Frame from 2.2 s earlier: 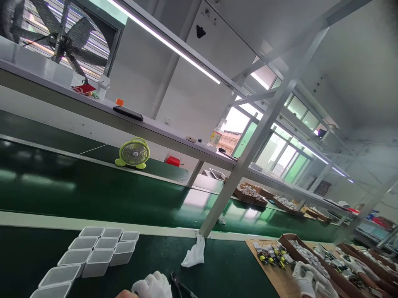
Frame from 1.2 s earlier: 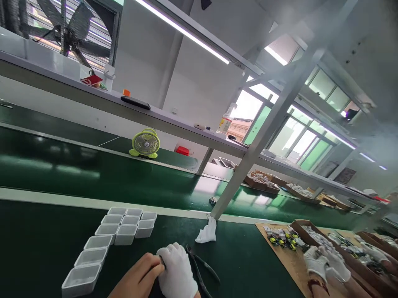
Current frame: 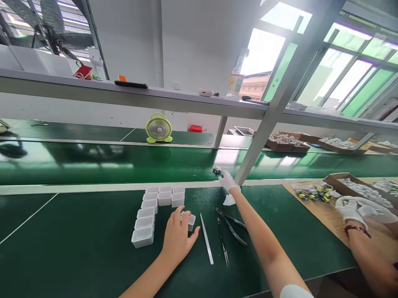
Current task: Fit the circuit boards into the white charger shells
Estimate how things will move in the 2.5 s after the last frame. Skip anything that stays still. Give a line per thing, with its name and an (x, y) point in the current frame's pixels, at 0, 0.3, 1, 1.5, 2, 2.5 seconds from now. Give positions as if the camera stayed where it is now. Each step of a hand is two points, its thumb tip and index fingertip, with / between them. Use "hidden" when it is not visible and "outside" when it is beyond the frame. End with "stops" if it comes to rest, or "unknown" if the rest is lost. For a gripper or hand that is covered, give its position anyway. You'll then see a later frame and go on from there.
white charger shell: (190, 221) (189, 221) (188, 219) (187, 212) (187, 214) (186, 233)
circuit board with plug cap: (217, 171) (211, 169) (209, 190) (217, 185) (217, 209) (200, 223)
left hand: (193, 223)/(189, 215) (189, 224)/(185, 209) (192, 226)/(185, 215) (193, 221)/(186, 202) (181, 209)/(189, 211) (186, 213)/(197, 229)
right hand: (209, 180)/(212, 175) (214, 167)/(217, 165) (209, 183)/(210, 181) (214, 183)/(212, 176) (224, 217)/(215, 196) (201, 246)/(200, 210)

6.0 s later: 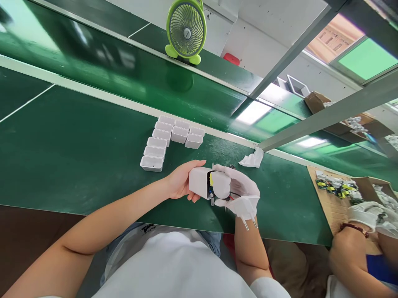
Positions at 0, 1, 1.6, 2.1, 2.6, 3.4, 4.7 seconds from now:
white charger shell: (199, 182) hidden (221, 189) (226, 195) (225, 198) (201, 222) (200, 205)
circuit board with plug cap: (219, 185) (208, 188) (231, 190) (236, 197) (232, 197) (217, 221) (206, 202)
pointed metal tweezers: (237, 181) (237, 181) (237, 181) (237, 181) (237, 181) hidden (221, 200)
right hand: (212, 202)/(222, 172) (204, 198)/(215, 163) (205, 181)/(208, 174) (210, 185)/(211, 171) (210, 184)/(204, 177) (210, 199)/(216, 186) (217, 208)/(210, 201)

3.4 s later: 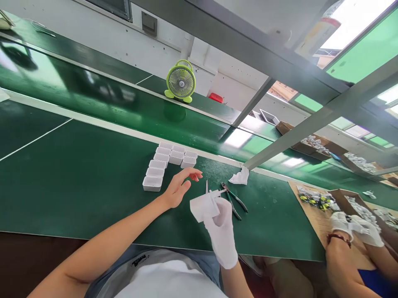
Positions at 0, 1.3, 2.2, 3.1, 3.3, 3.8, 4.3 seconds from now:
white charger shell: (200, 208) (198, 206) (193, 210) (235, 146) (229, 138) stops
circuit board with plug cap: (210, 203) (202, 203) (197, 208) (238, 139) (234, 130) stops
pointed metal tweezers: hidden (214, 206) (213, 208) (233, 219) stops
flat silver tweezers: (206, 186) (206, 186) (206, 186) (206, 186) (206, 186) (206, 186) (210, 196)
left hand: (191, 185)/(202, 177) (200, 242)/(206, 194) (174, 258)/(199, 204) (197, 182)/(199, 170) (195, 182)/(198, 172) (189, 177)/(193, 172) (190, 177)/(192, 171)
right hand: (206, 211)/(210, 199) (212, 216)/(206, 207) (215, 218)/(207, 213) (218, 141)/(221, 141) (218, 146)/(220, 145) (209, 181)/(215, 186) (200, 190)/(206, 192)

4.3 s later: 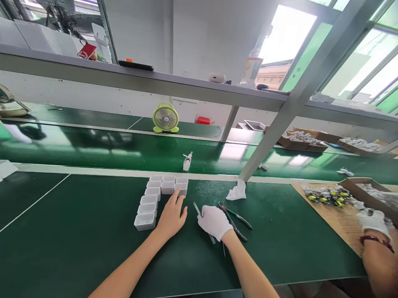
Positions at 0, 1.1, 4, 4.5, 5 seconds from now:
white charger shell: (181, 188) (181, 188) hidden hidden (190, 215)
flat silver tweezers: (204, 222) (203, 194) hidden hidden hidden
right hand: (198, 218)/(204, 218) (205, 195)/(200, 193) unknown

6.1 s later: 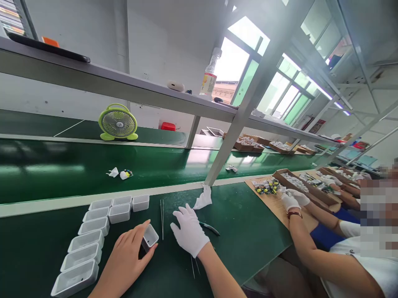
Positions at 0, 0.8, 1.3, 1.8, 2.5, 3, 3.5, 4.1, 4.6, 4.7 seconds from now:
white charger shell: (149, 237) (143, 233) (140, 232) (141, 233) (143, 233) (145, 232) (145, 232) (145, 237) (149, 294) (149, 290)
circuit board with plug cap: (231, 170) (231, 170) (231, 170) (231, 170) (231, 170) (192, 197) (147, 228) (142, 248) (178, 283) (179, 282)
left hand: (153, 242)/(151, 223) (148, 237)/(144, 219) (144, 235)/(140, 217) (146, 236)/(142, 217) (147, 239)/(144, 218) (144, 240)/(144, 218) (146, 239)/(143, 218) (145, 250)/(139, 223) outside/(154, 259) outside/(154, 260)
right hand: (173, 224)/(173, 214) (172, 226)/(172, 216) (175, 226)/(174, 216) (175, 226)/(174, 216) (181, 192)/(182, 183) (188, 169)/(191, 168) (175, 195)/(177, 194) (184, 210)/(182, 201) outside/(178, 255) outside/(179, 256)

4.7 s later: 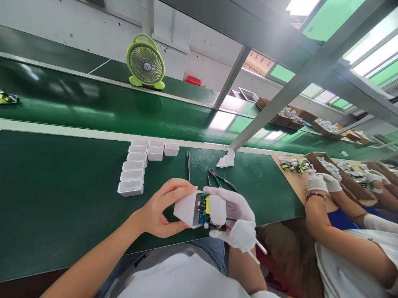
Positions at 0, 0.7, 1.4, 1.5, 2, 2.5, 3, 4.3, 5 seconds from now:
white charger shell: (189, 209) (189, 209) (188, 207) (188, 207) (194, 208) (195, 195) (200, 195) (195, 209) (194, 206)
circuit board with plug cap: (213, 210) (206, 208) (206, 205) (205, 205) (208, 209) (206, 188) (211, 188) (199, 207) (194, 203)
left hand: (189, 220)/(195, 190) (191, 221)/(196, 190) (192, 220)/(196, 189) (192, 219)/(196, 188) (194, 218)/(202, 186) (194, 184)/(199, 176) (202, 198)/(206, 195) (186, 187)/(187, 178) (184, 185)/(187, 179)
right hand: (208, 234)/(217, 193) (201, 233)/(210, 191) (201, 227)/(210, 190) (201, 226)/(209, 189) (207, 211)/(207, 189) (200, 201)/(199, 193) (203, 201)/(198, 201) (205, 217)/(197, 213) (205, 213)/(199, 209)

